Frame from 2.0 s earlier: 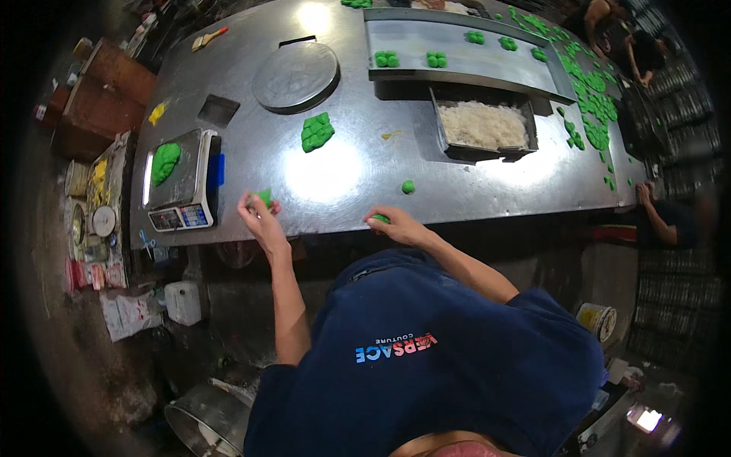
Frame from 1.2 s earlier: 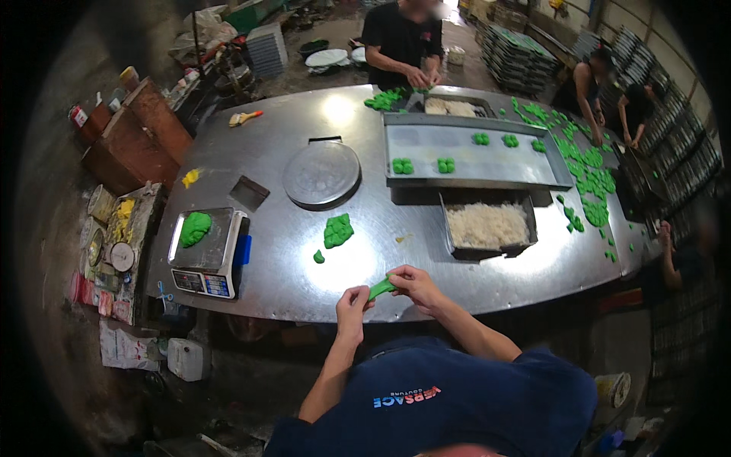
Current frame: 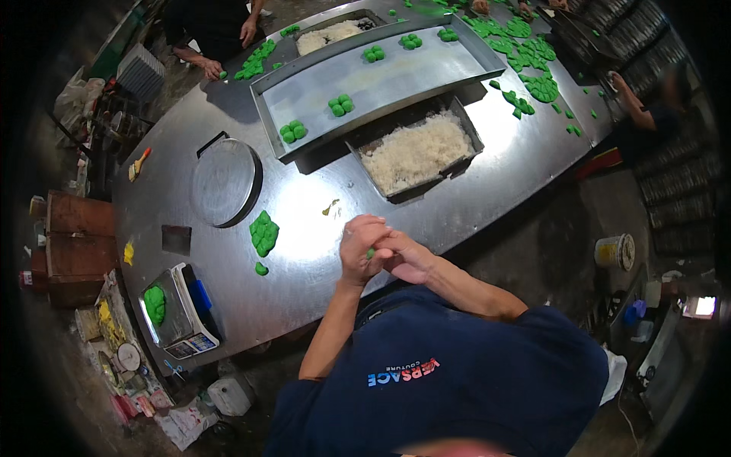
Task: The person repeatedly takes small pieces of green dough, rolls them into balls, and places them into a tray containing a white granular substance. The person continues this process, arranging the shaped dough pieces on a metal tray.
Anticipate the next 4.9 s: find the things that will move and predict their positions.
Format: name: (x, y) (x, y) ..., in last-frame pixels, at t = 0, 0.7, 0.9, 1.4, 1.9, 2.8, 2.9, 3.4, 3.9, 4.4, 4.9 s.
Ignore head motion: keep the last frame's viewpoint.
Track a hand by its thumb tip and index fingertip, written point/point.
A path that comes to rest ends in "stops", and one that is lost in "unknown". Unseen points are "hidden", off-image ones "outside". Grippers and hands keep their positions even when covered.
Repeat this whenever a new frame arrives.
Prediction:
green dough ball: (370, 252) (365, 159) (364, 144) (363, 182) (318, 248) (288, 277) (297, 280) (332, 241) (311, 244) (345, 244) (359, 239)
left hand: (397, 255)/(384, 222) (355, 220)/(354, 214) (357, 218)/(357, 213) (333, 216)/(337, 206) (322, 253)/(314, 242) (280, 279)/(284, 252) (278, 271)/(282, 246) (309, 237)/(327, 205) (282, 239)/(321, 223) (325, 240)/(347, 233) (270, 259)/(258, 252)
right hand: (377, 240)/(366, 235) (366, 160)/(358, 151) (367, 148)/(364, 139) (369, 180)/(358, 172) (332, 248)/(321, 236) (296, 280)/(289, 270) (304, 288)/(293, 276) (325, 232)/(329, 226) (312, 234)/(310, 220) (346, 241)/(336, 232) (370, 244)/(367, 218)

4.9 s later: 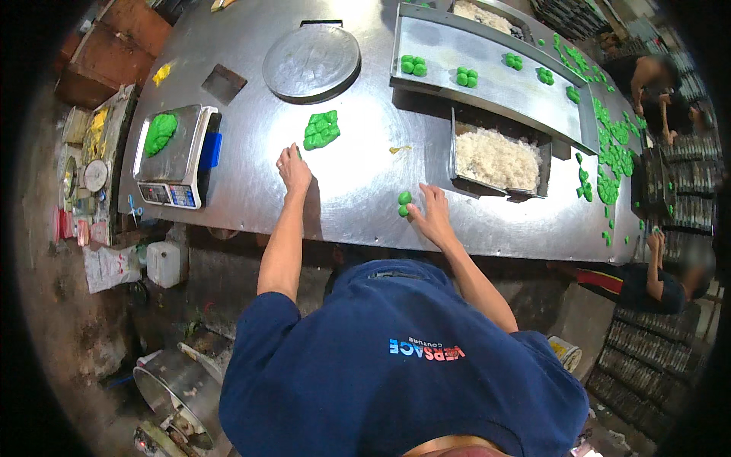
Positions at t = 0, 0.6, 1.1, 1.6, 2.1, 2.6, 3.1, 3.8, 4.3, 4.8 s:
green dough ball: (297, 152) (342, 200) (325, 213) (338, 207) (447, 198) (472, 142) (463, 125) (484, 136) (500, 145) (390, 211)
left hand: (300, 162)/(294, 148) (332, 196)/(340, 186) (331, 208)/(329, 198) (332, 198)/(342, 191) (437, 211)/(440, 172) (443, 180)/(435, 160) (423, 180)/(422, 175) (403, 190)/(404, 184) (368, 197)/(374, 192) (379, 192)/(392, 182)
right hand: (408, 208)/(420, 184) (348, 195)/(346, 189) (335, 201)/(334, 197) (347, 222)/(345, 198) (423, 186)/(418, 175) (460, 137)/(456, 139) (452, 133)/(450, 124) (458, 126)/(457, 117) (488, 147)/(490, 139) (395, 201)/(392, 189)

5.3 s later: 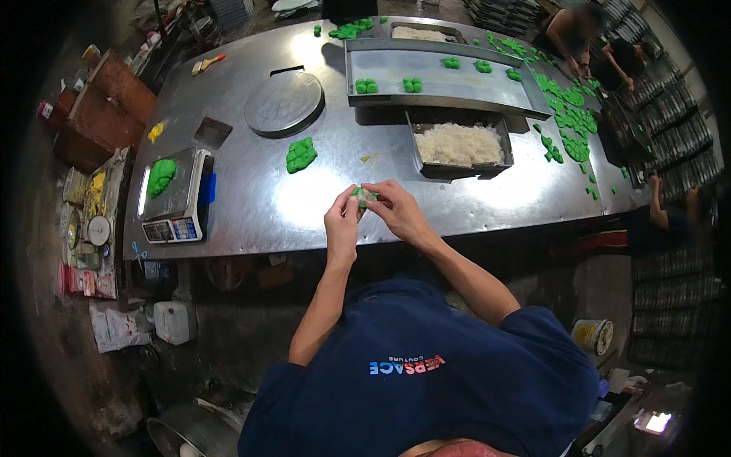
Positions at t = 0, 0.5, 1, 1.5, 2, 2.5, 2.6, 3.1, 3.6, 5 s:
green dough ball: (362, 197) (387, 166) (419, 153) (402, 142) (373, 161) (375, 175) (373, 175) (392, 167) (393, 150) (394, 201)
left hand: (356, 196)/(356, 187) (386, 167)/(385, 165) (417, 147)/(420, 145) (392, 134)/(402, 127) (356, 153)/(378, 148) (374, 173)/(378, 158) (361, 168)/(372, 160) (385, 143)/(400, 138) (377, 135)/(400, 150) (308, 167)/(301, 181)
right hand: (369, 202)/(364, 187) (394, 180)/(391, 158) (421, 147)/(421, 144) (401, 138)/(401, 137) (377, 171)/(378, 167) (379, 170)/(375, 167) (375, 175)/(374, 168) (398, 153)/(397, 152) (395, 149)/(399, 145) (440, 218)/(438, 217)

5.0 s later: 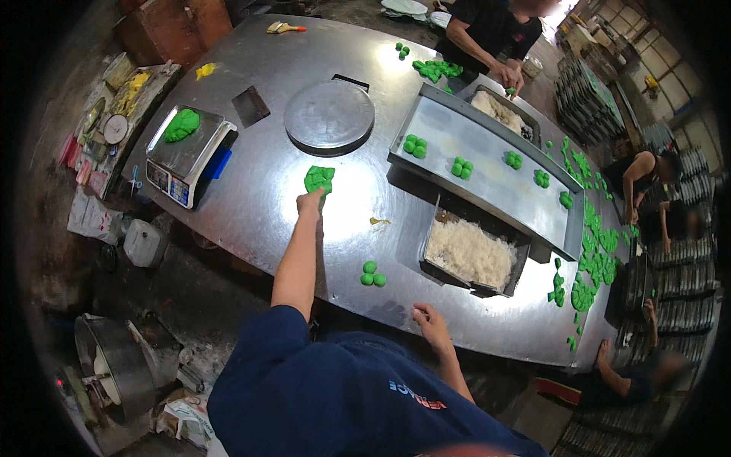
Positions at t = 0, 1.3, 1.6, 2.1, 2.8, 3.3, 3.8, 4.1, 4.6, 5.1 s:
green dough strip: (316, 186) (311, 266) (326, 266) (340, 266) (301, 258) (294, 248) (300, 255) stops
green dough ball: hidden hidden hidden hidden hidden hidden (392, 301) (408, 265) (442, 232) (452, 214)
left hand: (334, 189)/(322, 196) (321, 266)/(310, 251) (329, 257)/(324, 249) (343, 262)/(348, 253) (277, 256)/(287, 253) (321, 275)/(322, 251) (363, 268)/(364, 244) (412, 247)/(430, 237) (421, 262)/(419, 243) (378, 260)/(381, 257)
right hand: (416, 314)/(417, 309) (335, 270)/(340, 252) (334, 276)/(340, 257) (354, 264)/(357, 247) (338, 274)/(334, 265) (326, 265)/(325, 250) (397, 308)/(391, 290) (408, 273)/(416, 256) (444, 231)/(444, 227) (448, 220)/(452, 211)

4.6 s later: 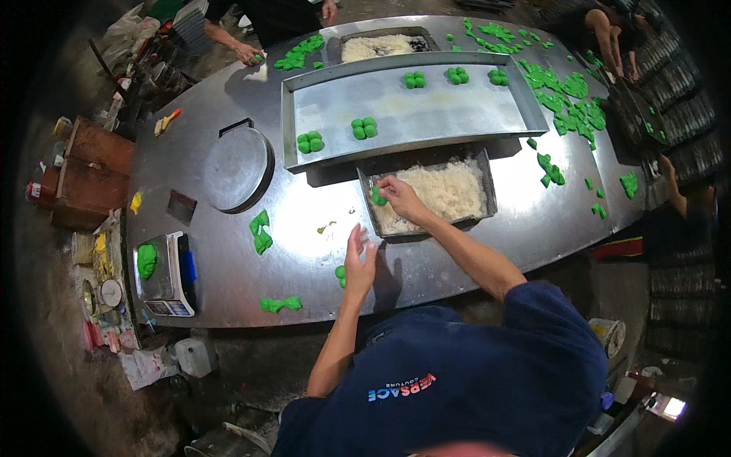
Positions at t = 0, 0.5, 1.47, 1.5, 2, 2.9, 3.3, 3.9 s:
green dough ball: (378, 197) (382, 169) (399, 181) (399, 181) (388, 183) (340, 253) (310, 267) (325, 265)
left hand: (369, 243)/(358, 226) (338, 265)/(341, 259) (371, 195)/(378, 190) (374, 189)/(382, 184) (387, 190)/(377, 174) (317, 243)/(317, 214) (288, 255)/(325, 245) (302, 270)/(325, 249)
right hand: (378, 195)/(378, 190) (383, 178)/(381, 167) (403, 189)/(403, 169) (404, 188)/(402, 168) (396, 190)/(393, 180) (332, 240)/(333, 235) (317, 289)/(306, 280) (323, 272)/(323, 266)

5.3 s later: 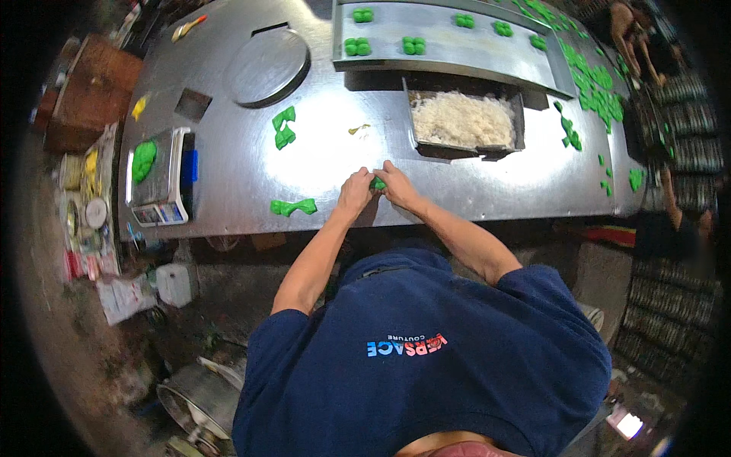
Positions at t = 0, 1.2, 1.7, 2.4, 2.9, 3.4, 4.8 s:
green dough ball: (375, 186) (455, 57) (466, 58) stops
green dough ball: (375, 181) (455, 53) (466, 51) stops
green dough ball: (380, 186) hidden (476, 59) stops
green dough ball: (380, 181) hidden (476, 52) stops
small green dough piece: hidden hidden hidden (390, 230) (409, 170) (426, 110) (405, 111)
left hand: (375, 189)/(373, 176) (358, 231)/(356, 226) (299, 222)/(291, 213) (332, 193)/(328, 193) (407, 164)/(412, 144) (421, 154)/(411, 136) (407, 114)/(395, 107)
right hand: (381, 192)/(372, 171) (444, 64)/(458, 46) (340, 193)/(335, 186) (391, 229)/(385, 224) (385, 163)/(381, 150) (422, 111)/(423, 109) (414, 120)/(407, 106)

